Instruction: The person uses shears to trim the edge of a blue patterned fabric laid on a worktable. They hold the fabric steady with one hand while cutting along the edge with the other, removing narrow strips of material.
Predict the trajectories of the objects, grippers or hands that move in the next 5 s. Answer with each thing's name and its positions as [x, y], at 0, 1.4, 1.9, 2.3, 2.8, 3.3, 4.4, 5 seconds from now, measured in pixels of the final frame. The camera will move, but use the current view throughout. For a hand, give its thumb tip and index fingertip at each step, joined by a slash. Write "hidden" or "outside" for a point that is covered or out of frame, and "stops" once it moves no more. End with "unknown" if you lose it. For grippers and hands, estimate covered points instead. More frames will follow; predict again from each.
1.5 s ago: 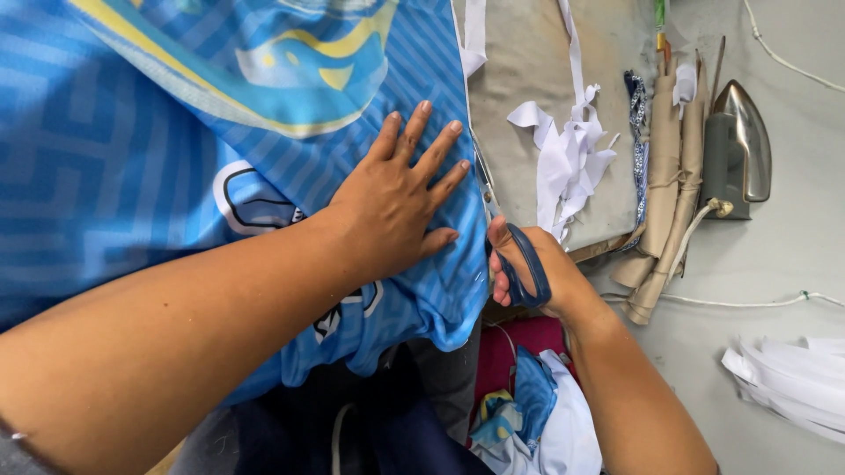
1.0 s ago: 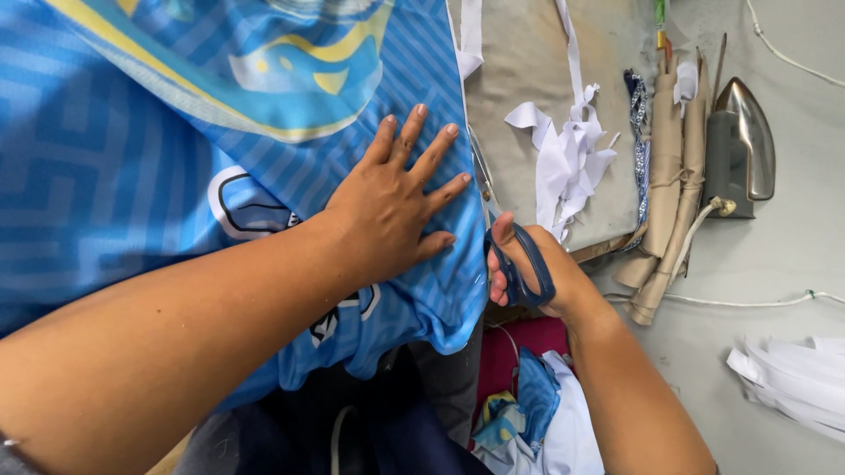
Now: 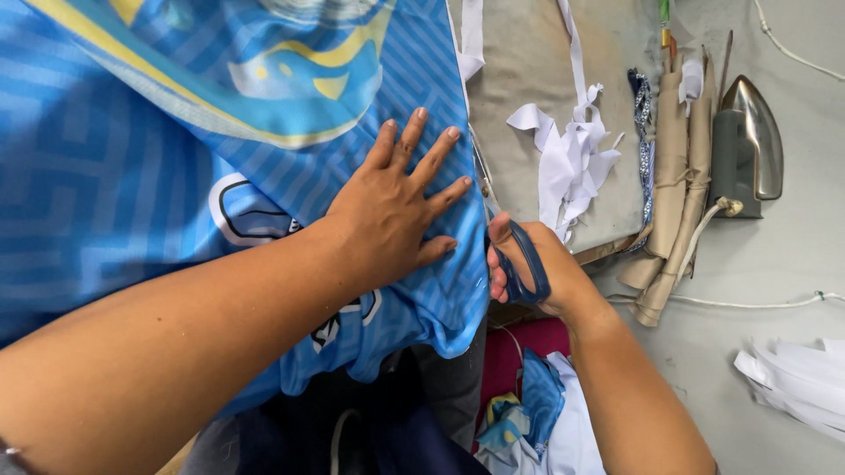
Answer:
blue-handled shears: [498, 218] [509, 246] [577, 136] [505, 262] [491, 256] [493, 254] [512, 255] [514, 268]
blue patterned fabric: [248, 169] [248, 169] [248, 169] [248, 169] [248, 169] [248, 169] [248, 169] [269, 168]
thin white fabric trimming: hidden [477, 174] [504, 190] stops
left hand: [457, 249]/[473, 180] [455, 250]/[470, 177] [448, 256]/[465, 179] [449, 255]/[464, 171] [450, 254]/[462, 172] [448, 255]/[461, 171] [453, 243]/[465, 178] [458, 157]/[466, 154]
right hand: [492, 207]/[490, 269] [484, 265]/[525, 292] [534, 161]/[559, 177] [480, 289]/[511, 309] [477, 281]/[493, 301] [489, 279]/[503, 300] [513, 288]/[506, 302] [511, 300]/[524, 311]

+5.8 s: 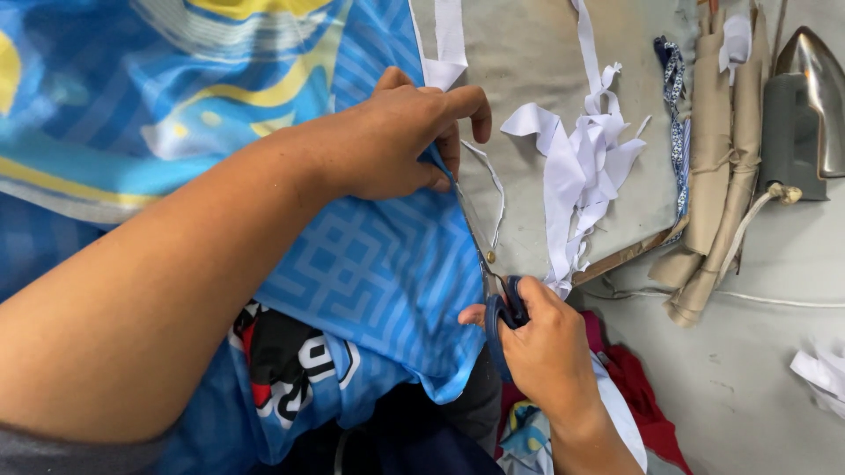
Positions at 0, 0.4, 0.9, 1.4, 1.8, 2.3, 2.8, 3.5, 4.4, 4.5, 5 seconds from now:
blue-handled shears: [494, 274] [491, 273] [490, 270] [507, 268] [574, 287] [530, 270] [518, 278] [488, 247] [479, 248] [478, 247] [471, 249]
left hand: [436, 185]/[475, 147] [439, 187]/[479, 140] [439, 187]/[479, 137] [437, 188]/[480, 137] [444, 179]/[492, 158] [455, 310]/[431, 181] [450, 221]/[429, 97] stops
right hand: [483, 306]/[518, 324] [488, 302]/[513, 321] [490, 300]/[514, 320] [508, 307]/[521, 323] [571, 318]/[529, 312] [543, 332]/[505, 309] [559, 324]/[502, 329] [495, 277]/[482, 303] [488, 275]/[472, 307] [486, 275]/[469, 308] [478, 276]/[462, 308]

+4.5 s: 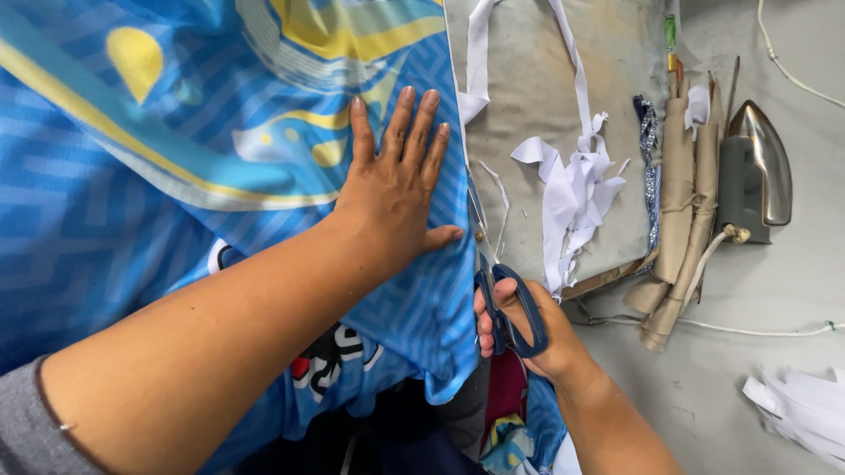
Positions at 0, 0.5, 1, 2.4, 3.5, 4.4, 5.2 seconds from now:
blue-handled shears: [486, 257] [480, 259] [480, 256] [483, 242] [488, 229] [486, 220] [484, 213]
right hand: [494, 281]/[474, 312] [487, 281]/[468, 312] [487, 277]/[468, 311] [484, 260]/[474, 296] [492, 243]/[478, 283] [495, 229]/[475, 271] [496, 215]/[468, 268]

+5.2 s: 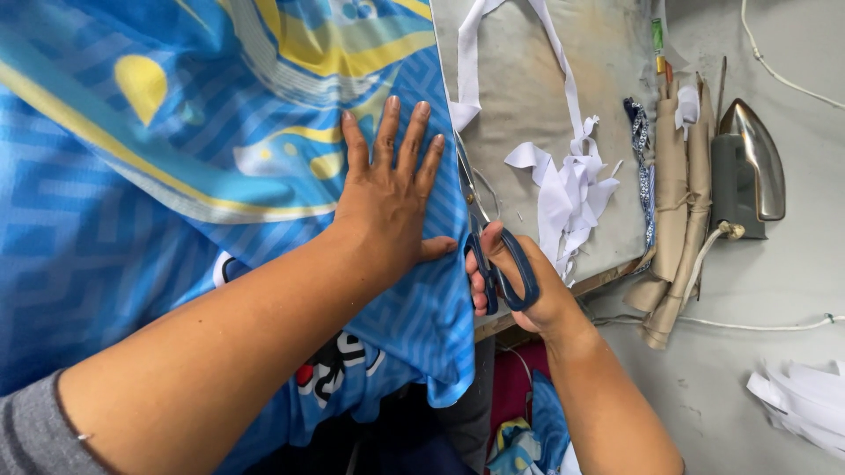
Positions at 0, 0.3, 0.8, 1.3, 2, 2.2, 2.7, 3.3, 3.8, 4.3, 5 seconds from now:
blue-handled shears: [478, 219] [474, 213] [477, 213] [474, 203] [475, 198] [478, 195] [476, 198] [475, 191] [474, 189] [471, 184] [471, 179]
right hand: [489, 221]/[465, 273] [476, 220]/[464, 265] [479, 216]/[470, 266] [482, 209]/[465, 257] [475, 208]/[468, 251] [491, 197]/[467, 252] [485, 204]/[466, 254] [477, 194]/[467, 246] [468, 196]/[466, 245] [477, 183]/[461, 238] [485, 173]/[461, 235]

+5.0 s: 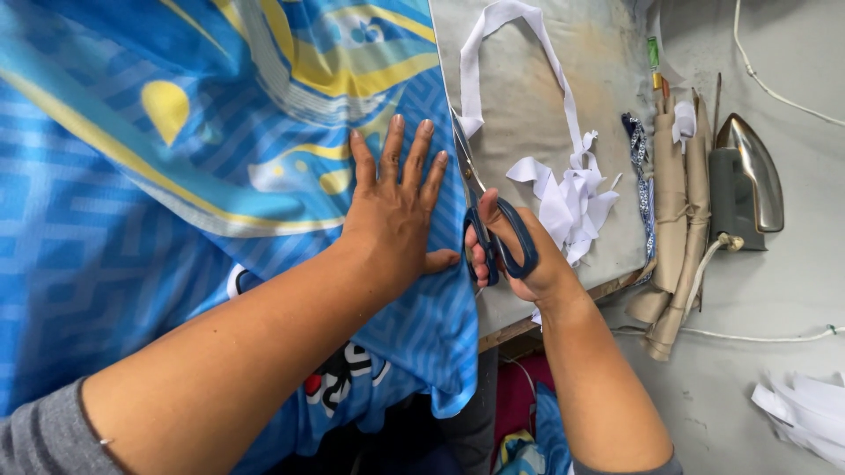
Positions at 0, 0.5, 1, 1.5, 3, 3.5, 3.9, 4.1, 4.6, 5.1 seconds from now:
blue-handled shears: [474, 191] [472, 188] [512, 156] [498, 197] [468, 180] [465, 166] [464, 160] [465, 156] [463, 148] [462, 144]
right hand: [487, 186]/[465, 246] [481, 185]/[467, 240] [508, 171]/[500, 210] [519, 207]/[487, 258] [471, 170]/[460, 234] [468, 159]/[457, 223] [475, 149]/[457, 218] [468, 148]/[456, 216] [469, 137]/[456, 207] [463, 134]/[453, 202]

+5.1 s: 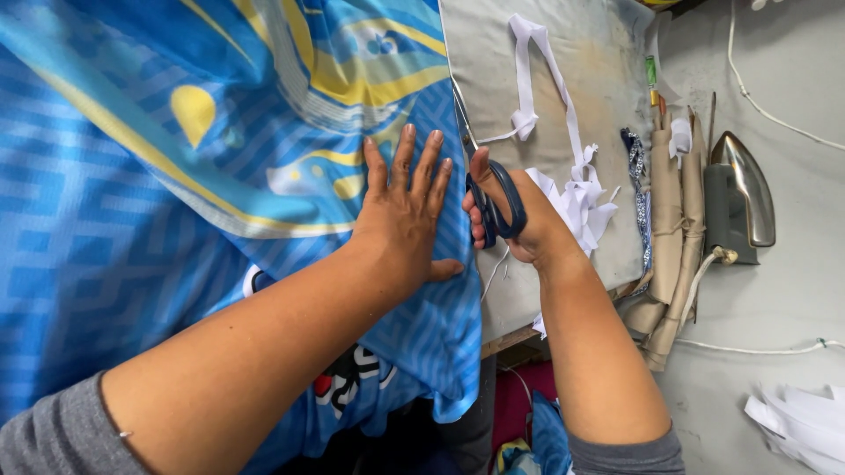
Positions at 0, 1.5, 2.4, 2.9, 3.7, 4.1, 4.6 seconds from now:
blue-handled shears: [473, 153] [467, 130] [466, 111] [466, 103] [462, 85] [461, 76] [572, 98]
right hand: [475, 143]/[462, 209] [471, 113]/[458, 183] [470, 93]/[459, 166] [469, 84]/[455, 158] [464, 64]/[454, 142] [465, 57]/[458, 135] [535, 96]/[533, 146]

